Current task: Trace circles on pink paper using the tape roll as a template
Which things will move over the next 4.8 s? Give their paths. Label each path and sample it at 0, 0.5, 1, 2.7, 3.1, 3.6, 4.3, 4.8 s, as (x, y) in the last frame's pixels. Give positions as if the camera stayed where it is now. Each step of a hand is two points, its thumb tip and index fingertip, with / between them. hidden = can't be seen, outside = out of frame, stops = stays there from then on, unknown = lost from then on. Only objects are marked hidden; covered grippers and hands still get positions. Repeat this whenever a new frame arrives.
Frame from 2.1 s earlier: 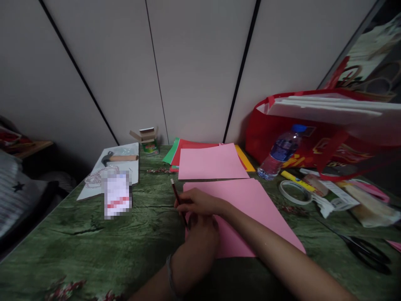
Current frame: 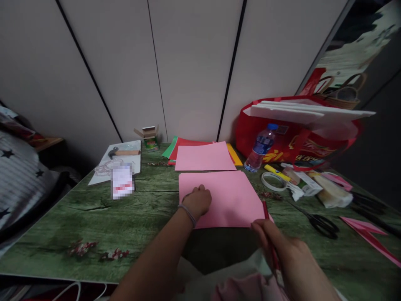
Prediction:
red pencil: (272, 242) (226, 146) hidden (234, 172) (226, 171) (225, 171) (218, 167) (216, 168)
stack of pink paper: (219, 199) (219, 199) (218, 200) (207, 192) stops
left hand: (200, 201)/(205, 199) (198, 198)/(203, 197) (192, 211)/(201, 199) (203, 208)/(203, 178) (208, 211)/(216, 203) (209, 210)/(218, 200) (208, 207)/(217, 198) (210, 205)/(218, 197)
right hand: (252, 232)/(246, 236) (218, 144)/(210, 153) unknown

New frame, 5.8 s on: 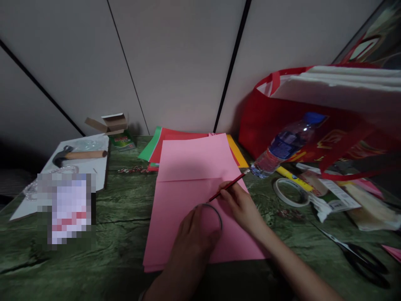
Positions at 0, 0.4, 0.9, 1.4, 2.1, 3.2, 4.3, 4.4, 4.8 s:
red pencil: (228, 186) (241, 205) (258, 243) (261, 263) (236, 271) (231, 278) (226, 174) (202, 176) (169, 215)
left hand: (207, 239)/(217, 225) (209, 244)/(220, 231) (207, 240)/(223, 229) (206, 239)/(215, 239) (206, 240)/(214, 238) (210, 237)/(212, 232) (208, 231)/(216, 225) (210, 227)/(216, 220) (213, 231)/(217, 220)
right hand: (222, 190)/(219, 189) (229, 206)/(227, 209) (240, 232)/(241, 240) (241, 246)/(245, 254) (234, 263)/(233, 276) (232, 270)/(229, 283) (217, 181)/(215, 179) (199, 183)/(196, 177) (175, 223)/(168, 225)

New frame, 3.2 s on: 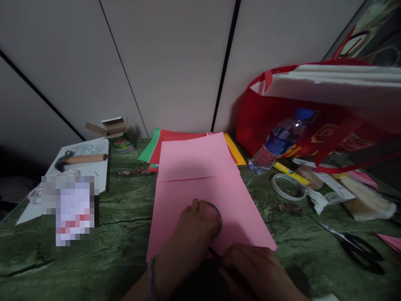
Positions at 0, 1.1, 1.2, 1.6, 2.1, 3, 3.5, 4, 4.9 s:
red pencil: (231, 269) (222, 171) (200, 174) (169, 212) (170, 207) (225, 181) (256, 187) (256, 187) (259, 183)
thin tape roll: (206, 220) (205, 219) (205, 219) hidden hidden (206, 219) (206, 219) (226, 220) (244, 214)
left hand: (211, 233)/(212, 229) (208, 227)/(215, 221) (210, 224)/(216, 217) (213, 227)/(217, 217) (213, 227)/(219, 214) (210, 227)/(216, 218) (203, 228)/(207, 226) (221, 232)/(222, 235) (236, 232)/(240, 226)
right hand: (231, 262)/(229, 275) (214, 178)/(213, 176) (197, 181)/(194, 176) (175, 221)/(169, 223) (174, 211)/(165, 213) (219, 184)/(222, 183) (255, 183)/(253, 187) (257, 182)/(253, 184) (261, 179)/(257, 181)

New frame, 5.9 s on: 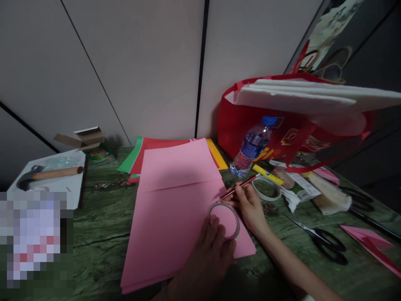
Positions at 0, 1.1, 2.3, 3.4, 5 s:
red pencil: (239, 186) (229, 178) (218, 181) (281, 240) (280, 280)
left hand: (236, 259)/(232, 241) (237, 247)/(235, 231) (230, 240)/(234, 224) (230, 232)/(235, 229) (229, 229)/(230, 233)
right hand: (236, 187)/(236, 187) (229, 178)/(228, 175) (218, 185)/(217, 181) (264, 239)/(266, 238) (260, 266)/(252, 269)

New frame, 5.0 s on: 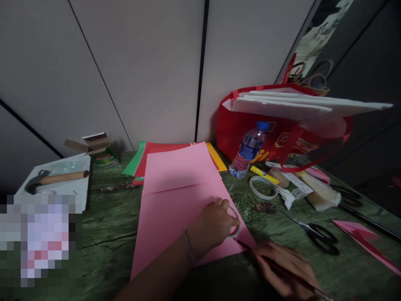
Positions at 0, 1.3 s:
red pencil: (279, 268) (198, 209)
left hand: (231, 225)/(232, 229) (249, 259)/(236, 224)
right hand: (260, 257)/(254, 260) (200, 217)/(203, 223)

